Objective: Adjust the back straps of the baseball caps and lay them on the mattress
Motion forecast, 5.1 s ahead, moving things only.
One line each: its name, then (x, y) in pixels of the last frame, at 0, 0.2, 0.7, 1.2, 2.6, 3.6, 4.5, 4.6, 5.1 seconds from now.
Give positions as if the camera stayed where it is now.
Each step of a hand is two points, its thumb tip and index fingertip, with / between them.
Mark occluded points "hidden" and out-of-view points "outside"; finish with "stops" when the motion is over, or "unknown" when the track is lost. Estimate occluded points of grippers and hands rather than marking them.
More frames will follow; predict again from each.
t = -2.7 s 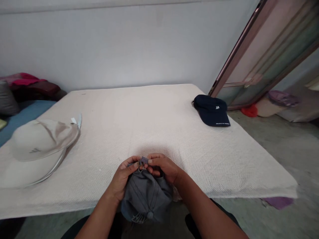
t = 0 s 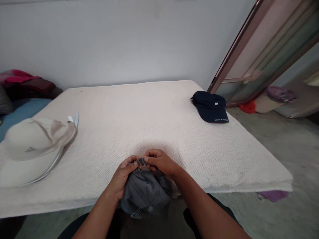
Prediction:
gray baseball cap: (146, 191) (146, 192) (146, 191) (146, 192) (146, 191) (145, 191) (153, 195) (153, 195) (150, 192)
left hand: (140, 162)/(140, 160) (141, 163)/(140, 160) (141, 163)/(140, 160) (142, 164)/(141, 161) (142, 163)/(141, 160) (142, 162)/(142, 160) (149, 168)/(149, 163) (149, 168)/(149, 162) (148, 165)/(145, 162)
right hand: (144, 158)/(146, 163) (144, 160)/(145, 163) (143, 161)/(145, 163) (143, 161)/(145, 163) (143, 160)/(145, 160) (147, 157)/(149, 160) (158, 153)/(159, 155) (159, 154)/(159, 156) (152, 164)/(151, 163)

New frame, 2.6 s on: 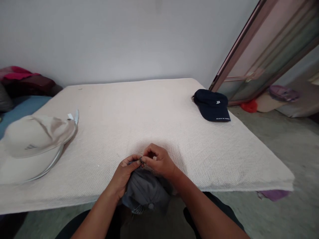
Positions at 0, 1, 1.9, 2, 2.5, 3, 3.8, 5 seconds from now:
gray baseball cap: (147, 189) (146, 189) (153, 193) stops
left hand: (142, 161)/(142, 158) (143, 160)/(142, 158) (149, 167)/(149, 161) (150, 166)/(150, 161) (148, 163)/(146, 160) (150, 165)/(149, 163) (151, 166)/(151, 163) (152, 166)/(148, 165)
right hand: (143, 158)/(146, 158) (147, 156)/(150, 158) (159, 151)/(160, 153) (160, 153)/(160, 154) (152, 163)/(152, 161) (153, 165)/(151, 165) stops

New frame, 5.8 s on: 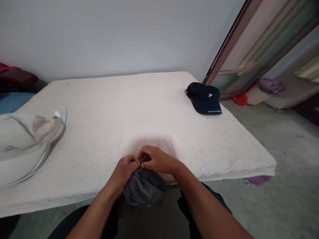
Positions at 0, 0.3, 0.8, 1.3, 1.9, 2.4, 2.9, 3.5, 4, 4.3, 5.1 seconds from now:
gray baseball cap: (144, 186) (144, 185) (143, 186) (143, 186) (141, 187) (146, 190) (136, 173) (143, 167) (112, 150) (129, 139) (134, 144)
left hand: (140, 163)/(138, 165) (140, 164)/(138, 166) (141, 163)/(138, 165) (136, 165)/(134, 166) (136, 164)/(138, 161) (141, 181)/(147, 175) (114, 144)/(124, 147) (121, 141)/(130, 140) (81, 140)/(81, 132) (97, 136)/(102, 129) (112, 137)/(115, 130)
right hand: (146, 165)/(140, 161) (144, 166)/(141, 161) (143, 167)/(140, 160) (142, 166)/(142, 159) (144, 163)/(143, 154) (151, 150)/(150, 145) (149, 152)/(144, 152) (165, 128)/(160, 130) (157, 157)/(148, 147) (169, 136)/(163, 132) (166, 138)/(158, 132)

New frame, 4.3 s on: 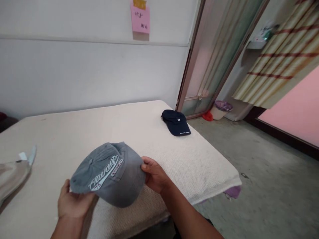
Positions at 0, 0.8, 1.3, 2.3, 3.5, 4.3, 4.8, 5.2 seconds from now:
gray baseball cap: (109, 174) (114, 178) (130, 139) (155, 128) stops
beige baseball cap: (11, 179) (11, 179) (11, 179) (11, 179) (11, 179) outside (13, 178) (80, 179)
left hand: (72, 177)/(78, 168) (89, 175)/(93, 167) (103, 171)/(109, 166) (103, 179)/(103, 176) outside outside (43, 212)/(54, 206) (87, 214)/(97, 212)
right hand: (143, 166)/(139, 163) (140, 169)/(134, 164) (150, 137)/(148, 130) (166, 138)/(169, 135) (160, 150)/(160, 149) (161, 150)/(161, 149) (126, 166)/(128, 165) (115, 167)/(104, 175)

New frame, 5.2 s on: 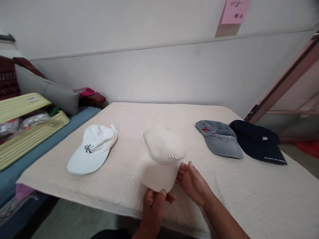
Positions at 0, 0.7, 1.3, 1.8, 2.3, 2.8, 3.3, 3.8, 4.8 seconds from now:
beige baseball cap: (161, 157) (174, 194) (172, 217) (172, 214) (175, 220) (174, 224) (174, 225) (174, 225) (173, 229)
left hand: (165, 188)/(170, 191) (143, 163)/(157, 165) (168, 183)/(171, 181) (168, 181)/(170, 173) (173, 175)/(174, 172) (172, 174)/(176, 175) (175, 176)/(176, 176) (175, 176)/(176, 175) (178, 180)/(177, 179)
right hand: (187, 160)/(175, 163) (199, 173)/(191, 171) (202, 190)/(191, 181) (202, 167)/(196, 169) (205, 161)/(201, 158) (193, 179)/(192, 180) (189, 178)/(189, 182) (188, 180)/(189, 183) (190, 184)/(190, 189)

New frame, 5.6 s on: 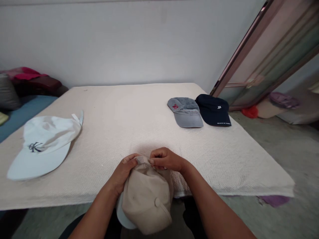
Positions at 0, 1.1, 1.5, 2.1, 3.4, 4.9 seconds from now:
right hand: (150, 162)/(154, 167) (150, 158)/(153, 160) (149, 156)/(150, 159) (150, 159)/(147, 155) (148, 158)/(148, 160) (149, 157)/(147, 155)

